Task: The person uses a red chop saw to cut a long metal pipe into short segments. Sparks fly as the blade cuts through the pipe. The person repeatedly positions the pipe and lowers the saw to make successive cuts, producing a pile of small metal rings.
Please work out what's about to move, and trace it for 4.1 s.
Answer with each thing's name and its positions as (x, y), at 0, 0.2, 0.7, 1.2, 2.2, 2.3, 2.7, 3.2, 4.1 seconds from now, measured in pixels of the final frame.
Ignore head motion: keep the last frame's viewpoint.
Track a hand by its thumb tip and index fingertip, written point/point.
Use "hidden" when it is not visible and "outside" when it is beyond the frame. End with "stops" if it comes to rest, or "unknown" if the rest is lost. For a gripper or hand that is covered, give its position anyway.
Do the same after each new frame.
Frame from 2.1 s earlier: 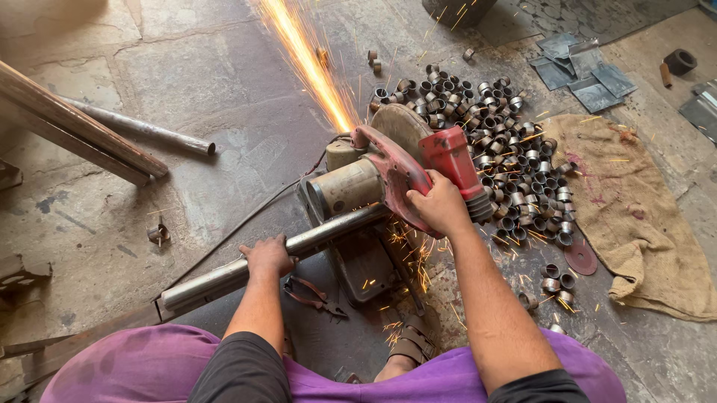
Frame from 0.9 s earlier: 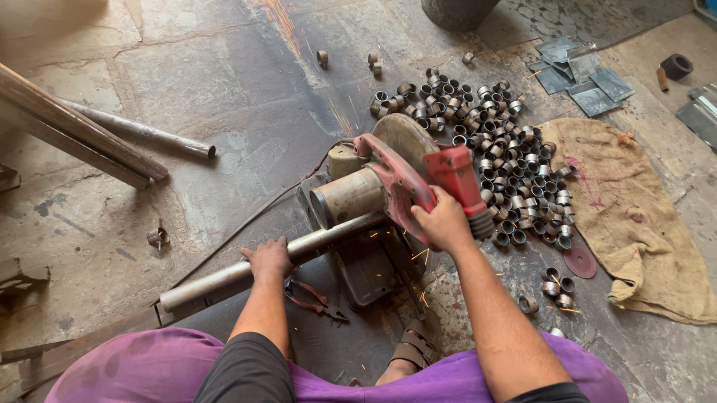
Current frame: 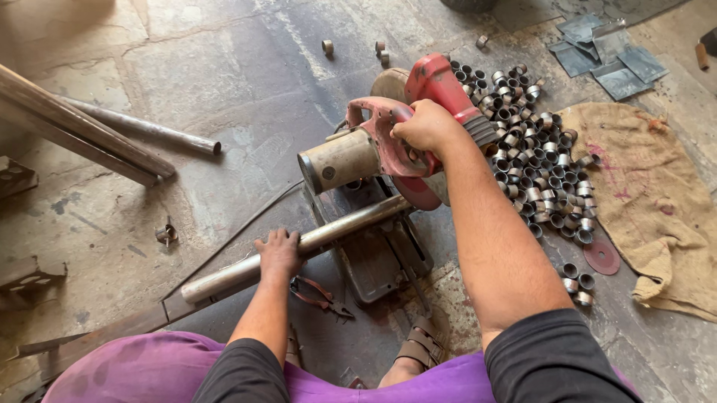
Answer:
red chop saw: (390, 151) (390, 150) (395, 152) (397, 158) (400, 163) (400, 165) (402, 167) (403, 173) (406, 182)
right hand: (395, 134)/(401, 128) (395, 134)/(400, 129) (404, 139)/(409, 135) (406, 150)/(409, 142) (412, 157)/(420, 150) (413, 159)/(421, 152) (415, 165)/(424, 157) (416, 176)/(426, 165) (422, 193)/(434, 178)

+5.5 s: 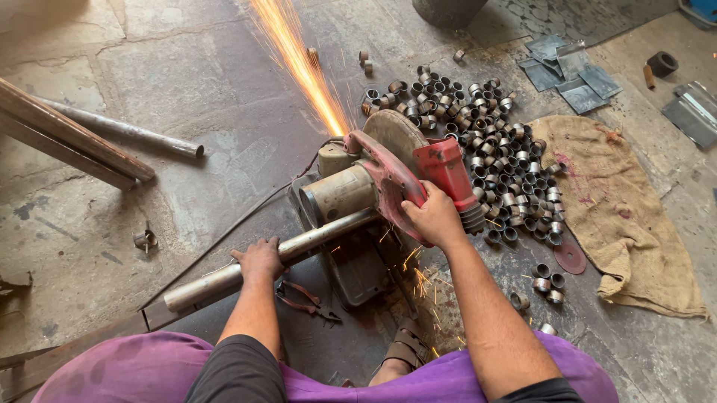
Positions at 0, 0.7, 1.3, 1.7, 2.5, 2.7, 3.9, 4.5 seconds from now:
shiny metal pipe: (276, 256) (277, 249) (285, 243) (264, 242) (297, 224) (289, 228) (287, 242) (285, 242)
red chop saw: (385, 188) (383, 158) (367, 136) (369, 134) (367, 136) (368, 138) (369, 143) (369, 152)
left hand: (286, 271)/(276, 242) (285, 263)/(274, 240) (288, 263)/(281, 241) (270, 259)/(259, 231) (305, 226)/(307, 206) (299, 237)/(296, 212) (294, 249)/(284, 234) (293, 247)/(283, 236)
right hand: (404, 203)/(413, 188) (396, 156)/(397, 149) (367, 104)/(380, 102) (369, 104)/(380, 102) (369, 107)/(381, 106) (369, 109)/(381, 108) (373, 121)/(383, 123) (379, 140)/(383, 140)

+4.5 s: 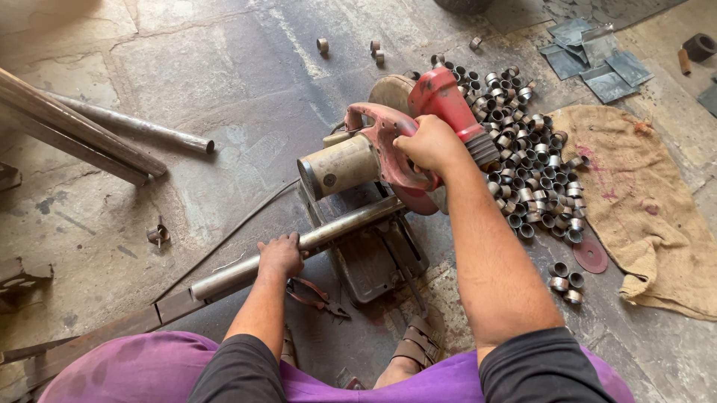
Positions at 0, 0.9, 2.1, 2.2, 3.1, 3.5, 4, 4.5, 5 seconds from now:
red chop saw: (388, 157) (391, 161) (393, 169) (393, 169) (393, 174) (394, 177) (396, 182) (397, 187) (396, 189)
right hand: (399, 144)/(402, 144) (402, 158)/(409, 146) (404, 167)/(414, 156) (404, 168)/(413, 156) (407, 181)/(418, 165) (410, 187)/(421, 172) (411, 196)/(422, 179) (415, 203)/(427, 187) (415, 206)/(426, 190)

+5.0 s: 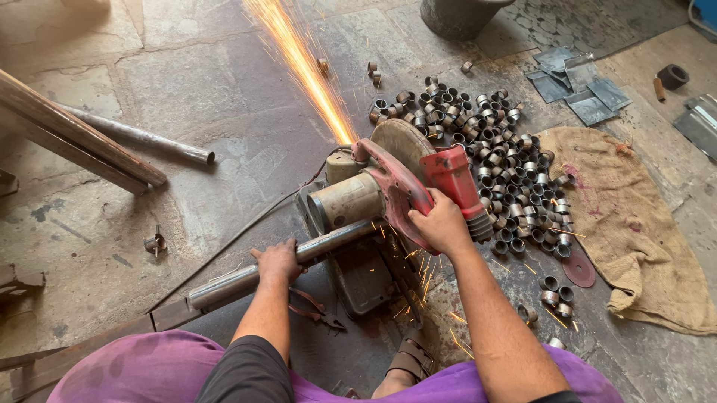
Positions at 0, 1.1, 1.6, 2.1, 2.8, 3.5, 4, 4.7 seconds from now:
red chop saw: (392, 195) (396, 199) (384, 158) (381, 161) (381, 172) (381, 174) (382, 176) (384, 179)
left hand: (306, 271)/(293, 241) (308, 272)/(296, 240) (275, 276)/(274, 253) (296, 273)/(287, 244) (294, 268)/(286, 249) (290, 267)/(285, 246) (293, 269)/(286, 248) (286, 260)/(288, 248)
right hand: (410, 212)/(421, 196) (416, 220)/(423, 205) (390, 140)/(397, 136) (389, 143)/(394, 139) (391, 164)/(394, 159) (391, 166)/(397, 159) (393, 169)/(399, 161) (395, 173)/(404, 167)

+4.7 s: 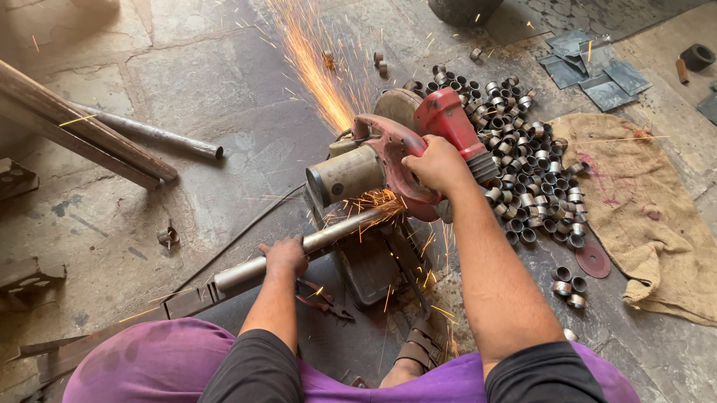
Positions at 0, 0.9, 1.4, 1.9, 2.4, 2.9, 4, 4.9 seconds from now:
red chop saw: (394, 168) (396, 174) (398, 179) (400, 185) (399, 189) (397, 189) (392, 148) (391, 160)
left hand: (299, 252)/(300, 240) (306, 261)/(300, 242) (306, 262)/(300, 242) (310, 265)/(301, 242) (309, 269)/(301, 242) (306, 272)/(302, 243) (294, 261)/(295, 240) (311, 252)/(305, 234)
right hand: (405, 162)/(414, 156) (408, 176)/(418, 165) (412, 185)/(423, 174) (416, 197)/(427, 184) (415, 204)/(428, 190) (415, 207)/(427, 192) (395, 128)/(405, 122) (399, 153)/(403, 152)

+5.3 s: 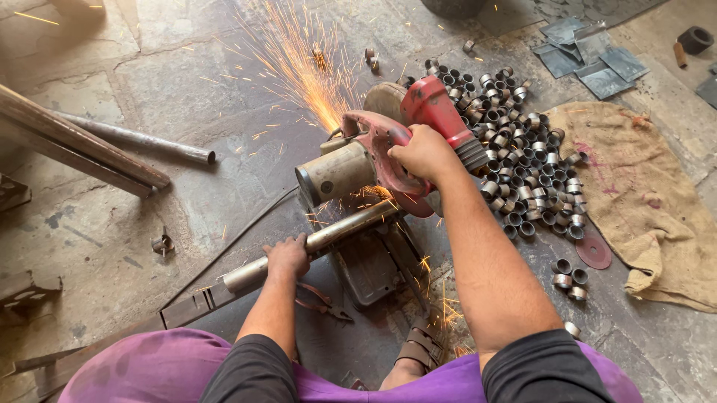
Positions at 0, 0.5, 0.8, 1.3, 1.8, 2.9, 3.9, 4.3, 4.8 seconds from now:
red chop saw: (384, 163) (384, 165) (385, 167) (385, 170) (387, 172) (389, 180) (389, 191) stops
left hand: (308, 257)/(303, 236) (310, 258)/(304, 237) (302, 260)/(304, 235) (306, 263)/(302, 241) (308, 263)/(301, 241) (303, 264)/(301, 243) (315, 274)/(303, 239) stops
right hand: (392, 153)/(400, 147) (395, 156)/(404, 149) (396, 158)/(404, 151) (397, 164)/(407, 157) (399, 170)/(410, 160) (404, 189)/(416, 176) (409, 208)/(423, 193) (412, 210)/(423, 196) (416, 213)/(428, 197)

